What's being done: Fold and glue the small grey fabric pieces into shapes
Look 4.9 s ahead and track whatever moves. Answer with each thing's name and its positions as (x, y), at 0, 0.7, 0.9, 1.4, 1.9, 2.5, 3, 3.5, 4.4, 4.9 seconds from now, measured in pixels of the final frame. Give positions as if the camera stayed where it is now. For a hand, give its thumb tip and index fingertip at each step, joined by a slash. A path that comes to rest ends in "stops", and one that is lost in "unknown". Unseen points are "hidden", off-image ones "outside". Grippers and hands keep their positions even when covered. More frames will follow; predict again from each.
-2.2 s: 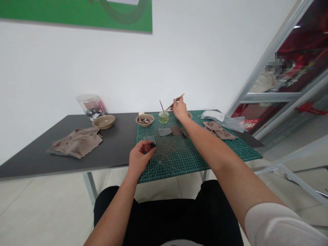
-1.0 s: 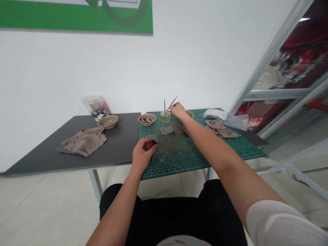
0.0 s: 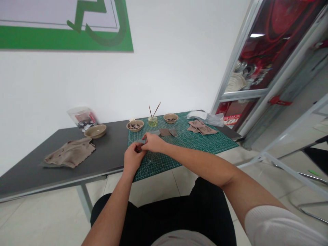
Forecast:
small dark button: (140, 146) (172, 111) (171, 114) hidden hidden hidden hidden hidden hidden hidden
right hand: (142, 148)/(143, 140) (171, 117)/(172, 112) (169, 119)/(170, 115) (170, 121)/(169, 120) (152, 118)/(153, 117) (134, 127)/(134, 124) (130, 129)/(132, 129) (130, 127)/(133, 126) unknown

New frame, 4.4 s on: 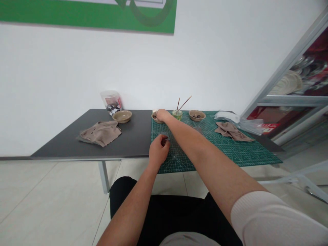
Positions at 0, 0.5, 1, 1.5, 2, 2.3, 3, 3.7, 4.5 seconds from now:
small button with a pale face: hidden hidden hidden (157, 108) (156, 109) (157, 108) (172, 134) (179, 138) (177, 138)
left hand: (167, 141)/(168, 139) (166, 141)/(168, 140) (166, 141)/(168, 139) (167, 142)/(169, 140) (167, 141)/(169, 141) (167, 141)/(168, 140) (172, 141)/(171, 132) (180, 142)/(181, 142) (179, 141)/(179, 137)

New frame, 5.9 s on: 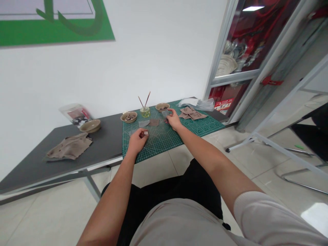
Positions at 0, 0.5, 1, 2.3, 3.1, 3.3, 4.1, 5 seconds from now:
small grey fabric piece: (167, 113) (169, 113) (161, 118) (152, 127) (151, 128) (151, 128) (150, 132) (152, 129)
right hand: (165, 114)/(166, 110) (163, 115)/(166, 112) (160, 118)/(160, 115) (149, 129)/(150, 127) (150, 130)/(149, 130) (150, 129)/(149, 129) (148, 132)/(148, 133) (149, 128)/(150, 130)

